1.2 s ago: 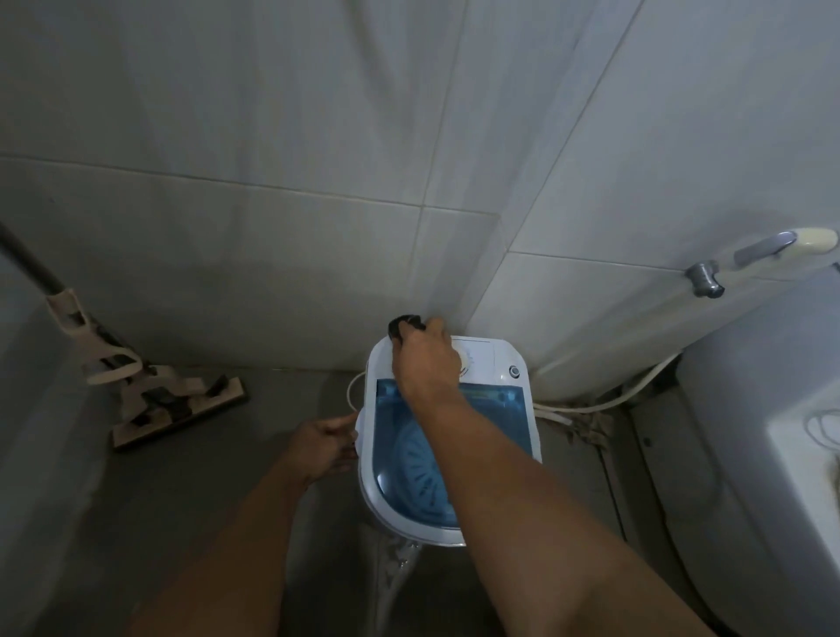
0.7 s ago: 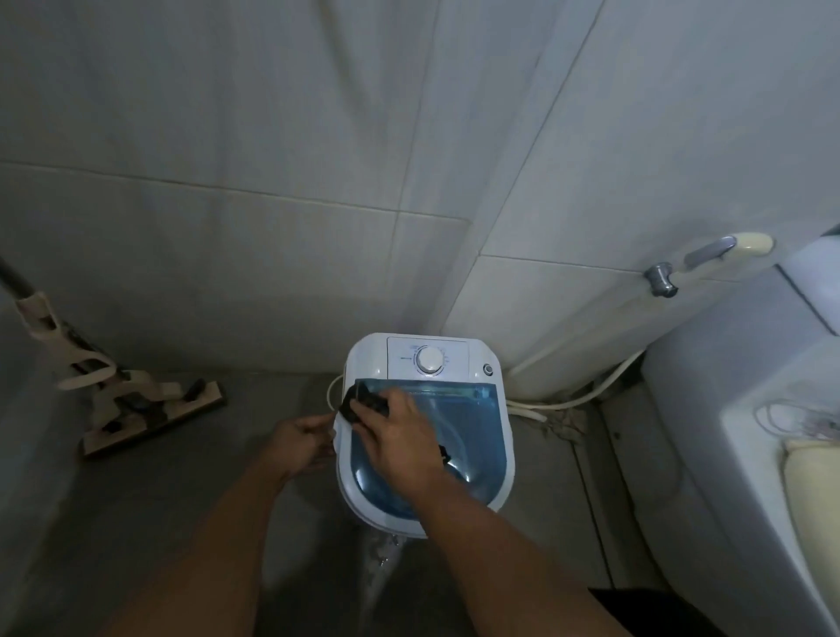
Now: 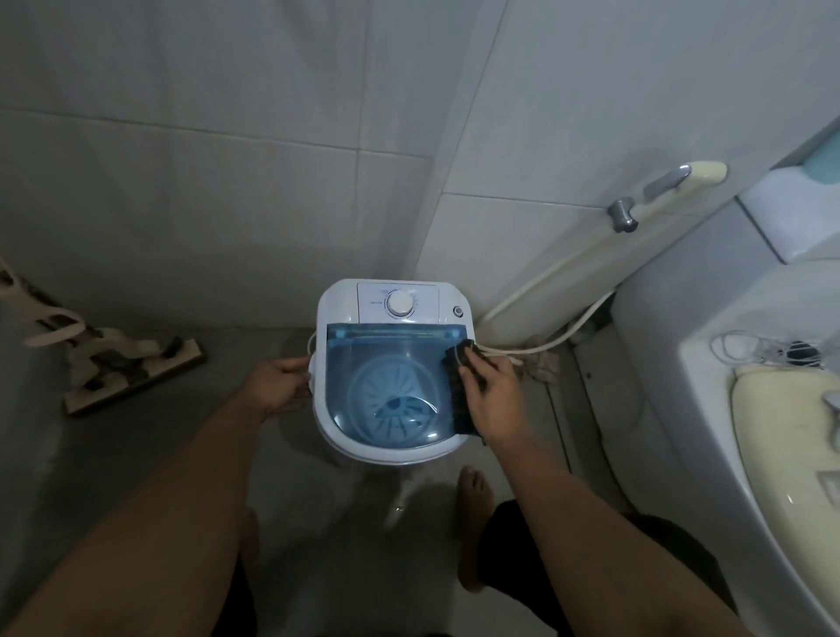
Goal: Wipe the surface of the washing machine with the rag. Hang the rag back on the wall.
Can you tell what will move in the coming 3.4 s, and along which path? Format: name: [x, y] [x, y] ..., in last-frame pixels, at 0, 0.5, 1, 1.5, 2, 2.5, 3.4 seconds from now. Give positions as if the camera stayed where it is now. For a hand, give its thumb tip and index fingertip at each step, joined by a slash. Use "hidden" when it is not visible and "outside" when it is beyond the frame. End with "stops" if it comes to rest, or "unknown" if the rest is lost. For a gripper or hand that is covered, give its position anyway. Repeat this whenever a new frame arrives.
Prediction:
dark plaid rag: [462, 385] [343, 435] [352, 395] [383, 382] hidden hidden hidden
left hand: [313, 374]/[319, 361] [311, 375]/[319, 360] [310, 334]/[326, 348] [372, 327]/[325, 305] unknown
right hand: [464, 371]/[465, 350] [340, 455]/[338, 424] [344, 346]/[334, 339] [399, 344]/[409, 284] unknown

